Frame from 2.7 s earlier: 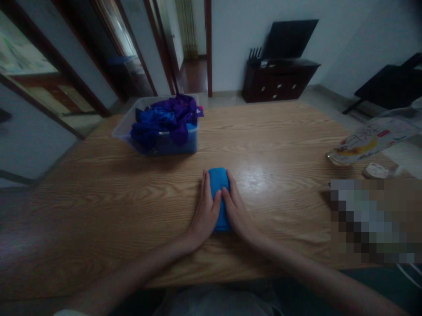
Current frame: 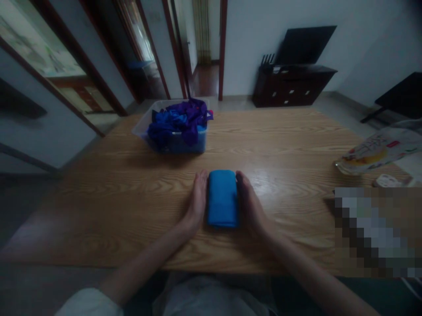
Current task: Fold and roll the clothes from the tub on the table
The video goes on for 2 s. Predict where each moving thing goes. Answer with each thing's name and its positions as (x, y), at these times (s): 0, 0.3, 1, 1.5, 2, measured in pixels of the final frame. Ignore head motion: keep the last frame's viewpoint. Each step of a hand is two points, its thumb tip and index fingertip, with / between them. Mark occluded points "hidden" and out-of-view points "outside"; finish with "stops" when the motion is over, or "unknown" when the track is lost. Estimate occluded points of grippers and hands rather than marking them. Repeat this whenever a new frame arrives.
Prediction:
light blue rolled garment: (223, 198) (223, 198) (223, 197) (223, 202) (221, 208)
left hand: (195, 175)/(206, 168) (200, 178)/(208, 170) (208, 193)/(206, 181) (206, 181)/(220, 185) (213, 227)/(217, 188)

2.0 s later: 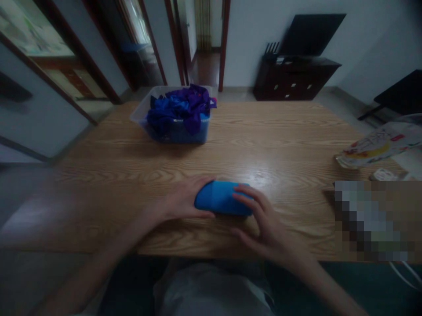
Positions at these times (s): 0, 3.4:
light blue rolled garment: (224, 197) (224, 167)
left hand: (216, 216)/(220, 179) (211, 155)/(214, 148)
right hand: (236, 229)/(233, 198) (234, 158)/(234, 149)

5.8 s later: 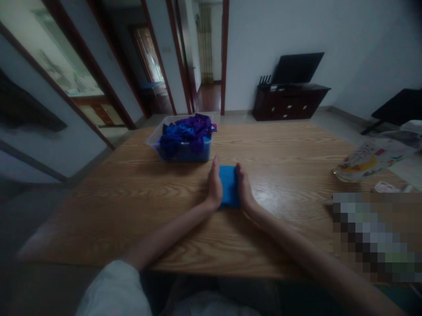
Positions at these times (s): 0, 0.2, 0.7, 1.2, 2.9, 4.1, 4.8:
light blue rolled garment: (228, 185) (225, 188) (226, 186) (226, 187) (225, 188) (245, 186) (245, 186)
left hand: (211, 166)/(215, 157) (193, 172)/(196, 162) (216, 168)/(217, 165) (219, 180)/(221, 168) (216, 176)/(215, 169) (227, 197)/(219, 181) (232, 201)/(231, 186)
right hand: (240, 170)/(237, 163) (256, 177)/(250, 169) (241, 173)/(238, 164) (240, 171)/(236, 165) (233, 177)/(235, 166) (235, 202)/(241, 179) (255, 201)/(258, 183)

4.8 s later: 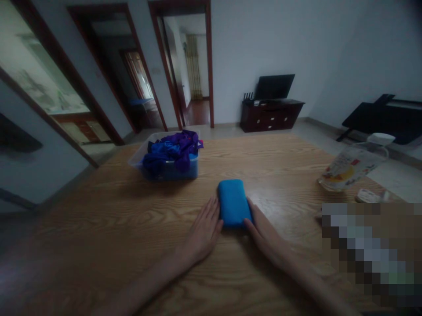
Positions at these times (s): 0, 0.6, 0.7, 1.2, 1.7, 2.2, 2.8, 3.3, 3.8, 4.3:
light blue rolled garment: (233, 203) (233, 203) (233, 203) (233, 204) (234, 203) (231, 199) (228, 213) (221, 234) (221, 235) (224, 239)
left hand: (222, 220)/(220, 202) (220, 215)/(223, 197) (223, 217)/(226, 198) (230, 219)/(236, 202) (230, 203)/(234, 198) (230, 190)/(229, 191) (218, 219)/(224, 204) (202, 236)/(202, 210) (213, 227)/(209, 207) (220, 228)/(221, 217)
right hand: (245, 219)/(247, 197) (253, 215)/(246, 201) (252, 223)/(246, 202) (242, 225)/(237, 201) (234, 197)/(240, 188) (235, 194)/(232, 187) (230, 220)/(228, 205) (238, 239)/(226, 229) (231, 227)/(224, 210) (229, 228)/(230, 222)

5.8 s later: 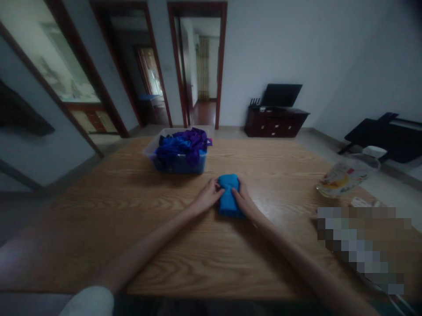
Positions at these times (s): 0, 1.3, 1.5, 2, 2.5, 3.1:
light blue rolled garment: (230, 195) (234, 185) (235, 185) (232, 182) (225, 178) (225, 171)
purple T-shirt: (196, 144) (202, 143) (214, 204) (220, 229) (216, 224) (220, 234)
left hand: (225, 191)/(221, 180) (219, 167)/(222, 165) (237, 286)/(249, 254) (204, 203)/(200, 180) (207, 208)/(210, 202) (223, 233)/(221, 221)
right hand: (233, 188)/(237, 177) (245, 176)/(232, 178) (217, 212)/(213, 203) (232, 187)/(232, 190) (220, 191)/(228, 171) (236, 177)/(227, 165)

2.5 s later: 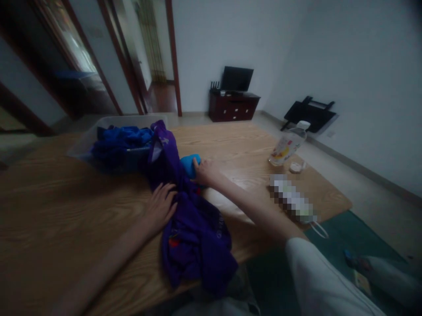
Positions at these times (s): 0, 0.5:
purple T-shirt: (188, 215) (192, 223)
left hand: (176, 202)/(179, 194) (195, 221)/(192, 210)
right hand: (189, 180)/(194, 158) (202, 163)/(192, 152)

